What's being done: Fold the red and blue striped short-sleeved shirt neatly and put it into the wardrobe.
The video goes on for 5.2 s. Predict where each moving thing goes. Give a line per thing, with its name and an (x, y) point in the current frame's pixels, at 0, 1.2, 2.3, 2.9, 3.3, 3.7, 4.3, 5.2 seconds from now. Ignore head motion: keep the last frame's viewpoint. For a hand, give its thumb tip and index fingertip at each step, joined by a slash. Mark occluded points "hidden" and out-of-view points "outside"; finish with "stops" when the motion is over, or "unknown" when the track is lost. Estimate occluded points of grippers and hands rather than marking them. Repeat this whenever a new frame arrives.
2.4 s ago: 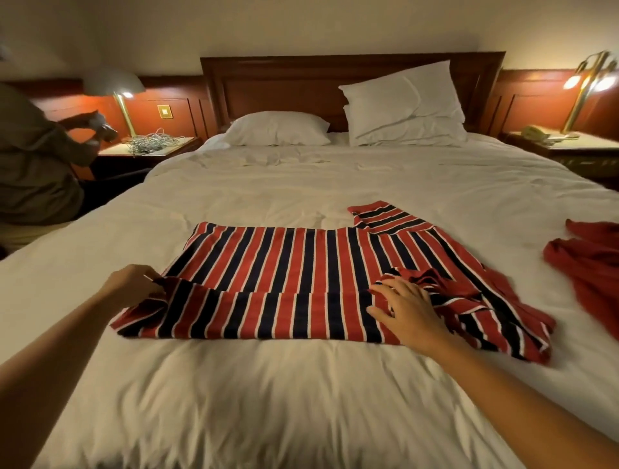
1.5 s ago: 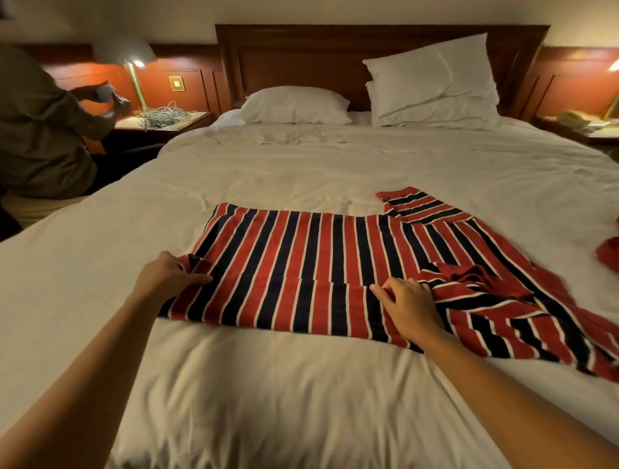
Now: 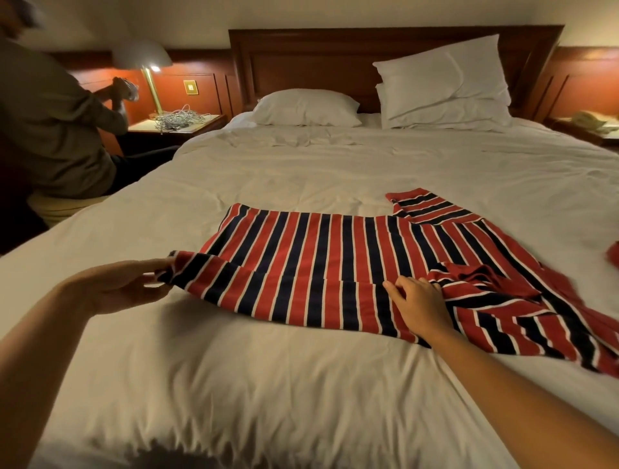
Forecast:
red and blue striped polo shirt: (368, 276) (364, 275) (368, 275) (377, 275) (389, 276) (395, 278) (399, 284) (398, 275)
left hand: (171, 273)/(175, 275) (185, 274)/(188, 275) (274, 282)/(256, 261) (336, 276)/(329, 276) (342, 283)/(329, 276) (381, 272)/(358, 268) (452, 232)/(449, 236) (471, 294)/(452, 275)
right hand: (386, 282)/(398, 300) (387, 283)/(398, 301) (458, 276)/(471, 264) (496, 247)/(507, 232) (562, 319)/(572, 307) (550, 275)/(553, 268) (496, 233)/(498, 236) (521, 275)/(520, 266)

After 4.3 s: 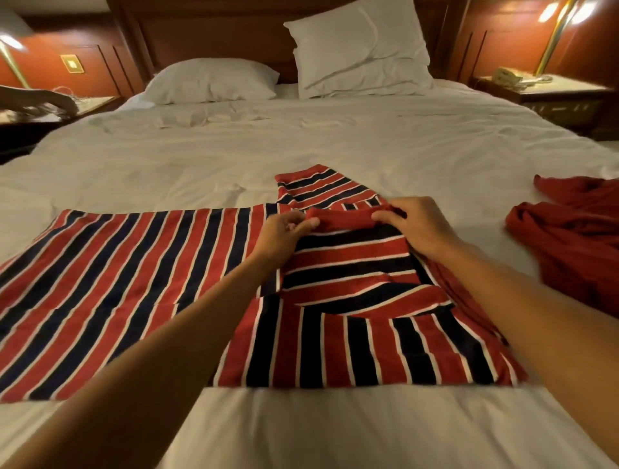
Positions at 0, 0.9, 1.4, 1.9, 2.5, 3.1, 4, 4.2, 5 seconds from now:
red and blue striped polo shirt: (261, 295) (230, 293) (227, 296) (240, 293) (233, 292) (212, 286) (197, 289) (204, 317) (216, 324)
left hand: (319, 219)/(320, 225) (319, 308)/(308, 281) (315, 323)/(299, 286) (308, 279)/(306, 279) (57, 319)/(61, 316) (16, 311)/(10, 295) outside outside (155, 314)/(160, 272)
right hand: (372, 214)/(379, 217) (386, 272)/(390, 257) (394, 305)/(411, 279) (366, 261)/(372, 269) (291, 290)/(302, 298) (302, 278)/(316, 277) (407, 270)/(457, 249) (424, 303)/(468, 269) (252, 294)/(271, 257)

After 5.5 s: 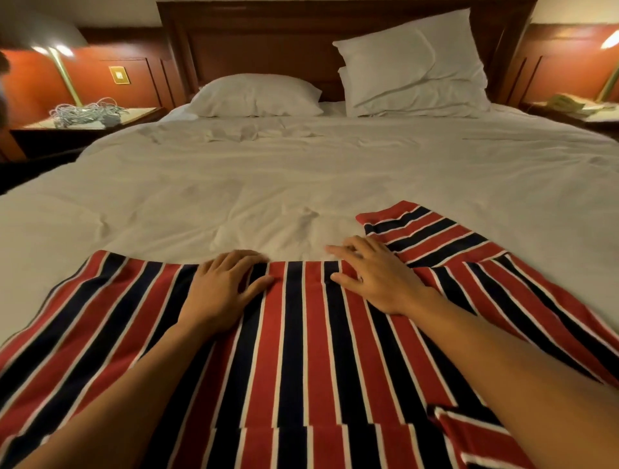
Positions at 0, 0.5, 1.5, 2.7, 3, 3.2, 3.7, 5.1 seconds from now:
red and blue striped polo shirt: (314, 363) (315, 367) outside (310, 441) (292, 457) (290, 452) (299, 429) outside
left hand: (269, 274)/(265, 257) (207, 266)/(198, 269) (20, 398)/outside (32, 318)/(9, 333) outside (12, 317)/outside (3, 310)/outside outside
right hand: (334, 272)/(328, 245) (419, 248)/(447, 244) outside/(542, 445) (303, 421)/(312, 402) (318, 406)/(320, 405) (310, 425)/(335, 438) (314, 375)/(329, 318) (340, 445)/(352, 447)

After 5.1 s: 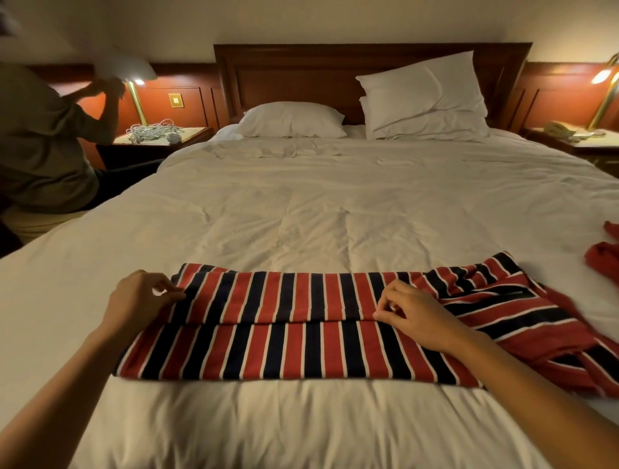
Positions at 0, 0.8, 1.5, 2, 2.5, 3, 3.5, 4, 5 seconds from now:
red and blue striped polo shirt: (343, 325) (351, 327) (390, 327) (432, 332) (382, 327) (373, 327) (373, 329) (379, 329) (381, 326)
left hand: (182, 292)/(173, 292) (248, 293)/(232, 269) (529, 370)/(517, 356) (507, 302)/(504, 307) (463, 274)/(437, 275) (447, 302)/(448, 284) (442, 301)/(446, 280) (449, 295)/(447, 283) (445, 292)/(438, 274)
right hand: (373, 313)/(379, 316) (372, 298)/(375, 288) (573, 357)/(535, 330) (594, 330)/(581, 319) (515, 271)/(514, 259) (505, 287)/(507, 274) (533, 272)/(536, 269) (514, 294)/(515, 286) (525, 286)/(523, 268)

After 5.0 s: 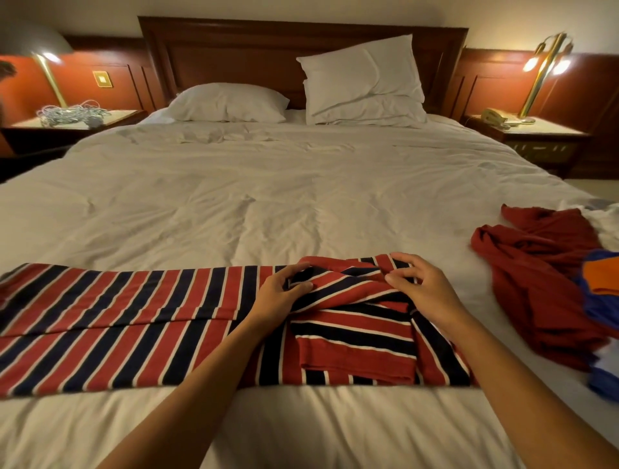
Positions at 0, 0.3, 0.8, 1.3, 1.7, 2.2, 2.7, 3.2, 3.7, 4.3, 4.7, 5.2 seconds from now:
red and blue striped polo shirt: (240, 321) (236, 321) (237, 323) (240, 321) (228, 321) (224, 322) (234, 325) (317, 320) (316, 323) (325, 321) stops
left hand: (311, 282)/(310, 263) (312, 282)/(313, 267) (321, 290)/(321, 278) (323, 295)/(320, 280) (157, 316)/(165, 284) (41, 305)/(34, 279) (73, 257)/(91, 247) (211, 316)/(214, 290) (211, 318)/(209, 289) (213, 289)/(211, 271) (211, 289)/(210, 270) (203, 293)/(202, 275)
right hand: (385, 272)/(391, 253) (365, 264)/(380, 257) (374, 286)/(383, 266) (377, 285)/(388, 275) (248, 315)/(262, 287) (207, 327)/(234, 290) (230, 296)/(241, 275) (249, 310)/(287, 271) (297, 302)/(301, 271) (287, 260)/(295, 255) (267, 299)/(294, 302) (284, 290)/(286, 260)

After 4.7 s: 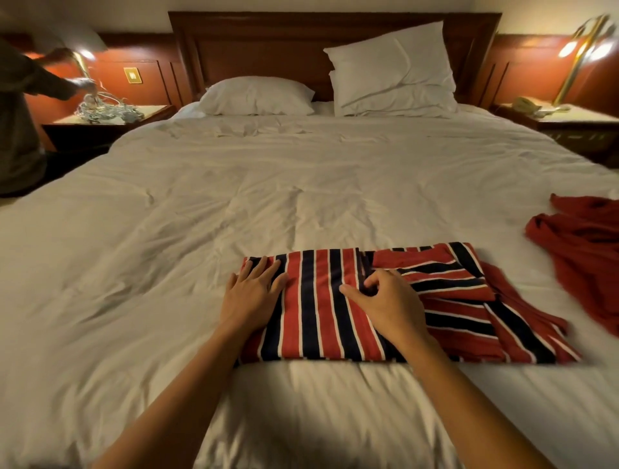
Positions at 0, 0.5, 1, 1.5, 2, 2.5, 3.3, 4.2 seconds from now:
red and blue striped polo shirt: (397, 306) (397, 304) (388, 304) (375, 304) (318, 284) (284, 303) (333, 232) (345, 305)
left hand: (284, 274)/(276, 257) (278, 277)/(271, 262) (273, 277)/(271, 262) (274, 274)/(271, 265) (198, 231)/(234, 243) (248, 284)/(223, 260) (281, 187)/(307, 139) (271, 330)/(255, 303)
right hand: (344, 283)/(366, 286) (354, 275)/(355, 247) (357, 287)/(356, 268) (435, 281)/(456, 272) (319, 218)/(325, 193) (300, 267)/(320, 286) (380, 202)/(380, 196) (427, 324)/(430, 314)

